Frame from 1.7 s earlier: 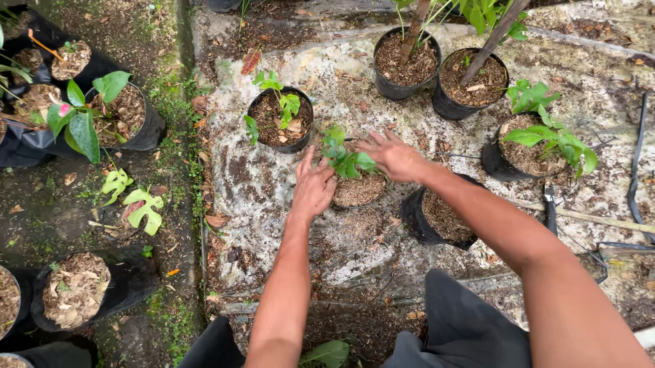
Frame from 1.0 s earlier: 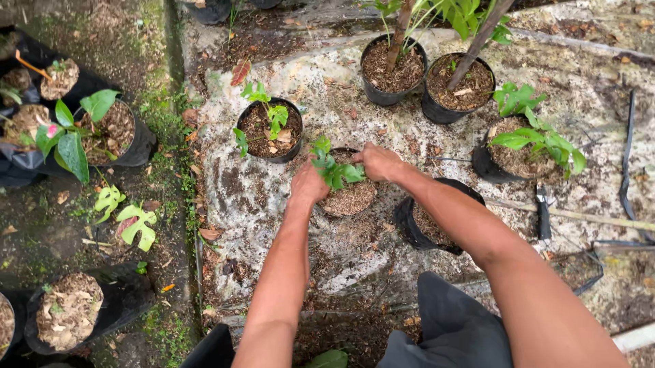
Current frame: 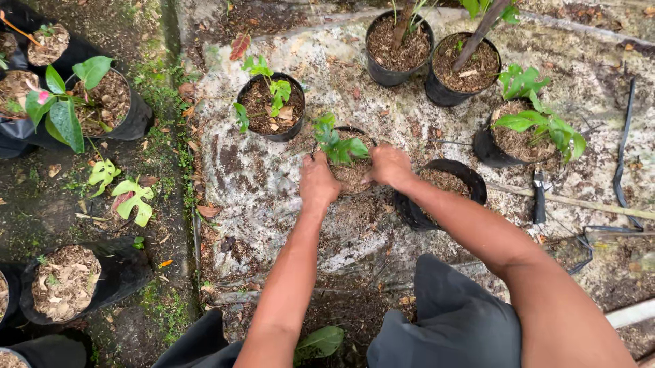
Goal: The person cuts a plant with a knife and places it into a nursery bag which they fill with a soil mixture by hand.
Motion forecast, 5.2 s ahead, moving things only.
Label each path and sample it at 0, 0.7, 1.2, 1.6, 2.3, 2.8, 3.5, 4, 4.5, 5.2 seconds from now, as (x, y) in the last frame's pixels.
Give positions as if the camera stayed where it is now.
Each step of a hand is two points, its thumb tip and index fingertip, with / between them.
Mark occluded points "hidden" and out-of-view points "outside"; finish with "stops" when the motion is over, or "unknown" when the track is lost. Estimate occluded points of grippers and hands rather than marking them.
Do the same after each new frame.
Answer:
black pot with dark green cutting: (348, 164) (346, 172) (344, 173) (343, 177) (357, 157) (442, 137) stops
black pot with light green cutting: (271, 107) (271, 107) (271, 107) (271, 107) (271, 107) (271, 107) (347, 167) (336, 170) stops
black nursery bag of soil mix: (441, 195) (441, 195) (441, 195) (441, 195) (441, 195) (441, 195) (441, 195) (420, 204) (405, 217) (251, 214)
left hand: (347, 188)/(320, 158) (325, 180)/(319, 167) (328, 182)/(329, 173) (318, 181)/(306, 172) (330, 167)/(323, 158) (289, 149)/(287, 149) (346, 195)/(323, 189) (408, 232)/(382, 188) (389, 262)/(357, 201) (269, 254)/(249, 230)
right hand: (365, 183)/(377, 166) (373, 172)/(380, 163) (374, 174)/(353, 171) (383, 150)/(387, 134) (395, 153)/(397, 146) (472, 142)/(470, 151) (450, 195)/(461, 176) (438, 228)/(444, 193) (420, 220)/(415, 205) (274, 220)/(275, 197)

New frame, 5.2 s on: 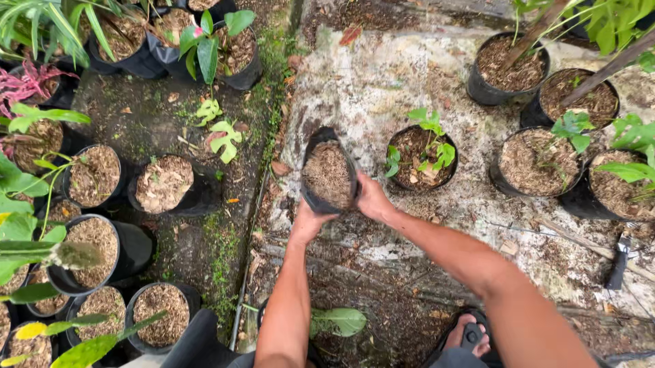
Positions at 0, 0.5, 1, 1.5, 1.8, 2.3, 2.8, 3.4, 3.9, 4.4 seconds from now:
black nursery bag of soil mix: (330, 174) (341, 171) (331, 169) (335, 178) (338, 171) (356, 132) stops
left hand: (333, 215)/(322, 188) (318, 166)/(301, 158) (308, 179)/(296, 167) (313, 178)/(298, 158) (310, 180)/(311, 158) (325, 144)/(320, 134) (387, 175)/(387, 169) (440, 158)/(420, 136) (424, 171)/(398, 158) (435, 147)/(422, 142)
right hand: (347, 186)/(353, 167) (359, 169)/(365, 152) (339, 191)/(324, 170) (336, 195)/(322, 181) (339, 177)/(336, 170) (357, 135)/(349, 125) (362, 112)/(390, 82) (505, 109)/(523, 107) (507, 121)/(514, 121) (496, 125)/(525, 130)

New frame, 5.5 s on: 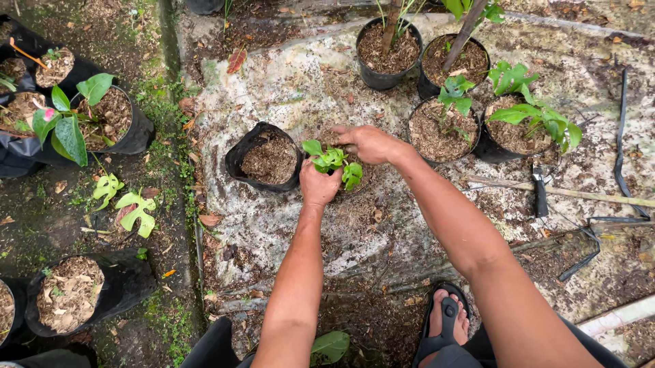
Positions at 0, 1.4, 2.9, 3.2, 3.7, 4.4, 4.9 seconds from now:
black pot with light green cutting: (341, 166) (340, 163) (339, 162) (328, 190) (218, 231) (210, 227) (250, 187)
black nursery bag of soil mix: (265, 157) (265, 157) (265, 157) (265, 157) (265, 157) (280, 167) (342, 144)
left hand: (340, 165)/(335, 159) (339, 170)/(333, 153) (318, 181)/(309, 155) (305, 211)/(294, 191) (202, 261)/(189, 244) (226, 239)/(168, 221) (233, 214)/(218, 194)
right hand: (352, 149)/(332, 140) (353, 146)/(337, 139) (370, 169)/(374, 146) (355, 186)/(349, 167) (253, 213)/(240, 211) (292, 175)/(262, 171) (350, 158)/(344, 153)

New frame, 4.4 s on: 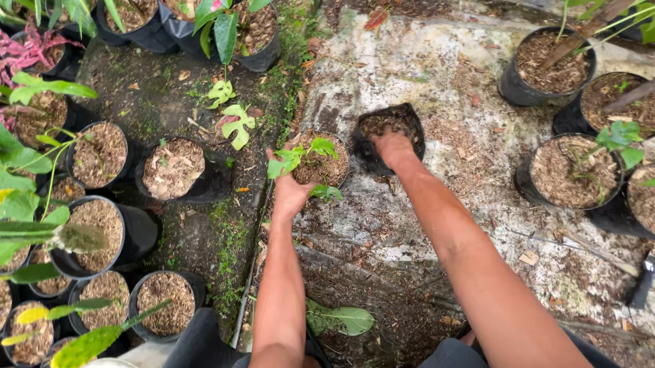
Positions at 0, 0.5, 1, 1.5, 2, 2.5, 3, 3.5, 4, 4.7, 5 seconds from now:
black pot with light green cutting: (314, 164) (356, 143) (378, 138) (380, 143) (380, 143) (380, 143) (380, 143) (380, 143) (380, 143) (376, 147) (371, 144)
black nursery bag of soil mix: (388, 137) (456, 140) (461, 144) (471, 149) (467, 145) (467, 147) stops
left hand: (321, 181)/(282, 142) (331, 161)/(324, 138) (382, 164)/(352, 140) (377, 160)/(366, 133) (390, 148)/(372, 123) (390, 140)/(370, 122) (375, 138)/(368, 122) (367, 138)/(367, 122) (383, 142)/(366, 123) (346, 162)/(320, 162) (344, 148)/(334, 132)
right hand: (397, 149)/(369, 134) (458, 157)/(451, 149) (472, 138)/(459, 121) (395, 146)/(398, 144) (460, 154)/(473, 125) (463, 158)/(467, 136) (377, 146)/(400, 122) (384, 192)/(387, 168) (389, 180)/(388, 180) (401, 148)/(400, 139) (398, 159)/(406, 140)

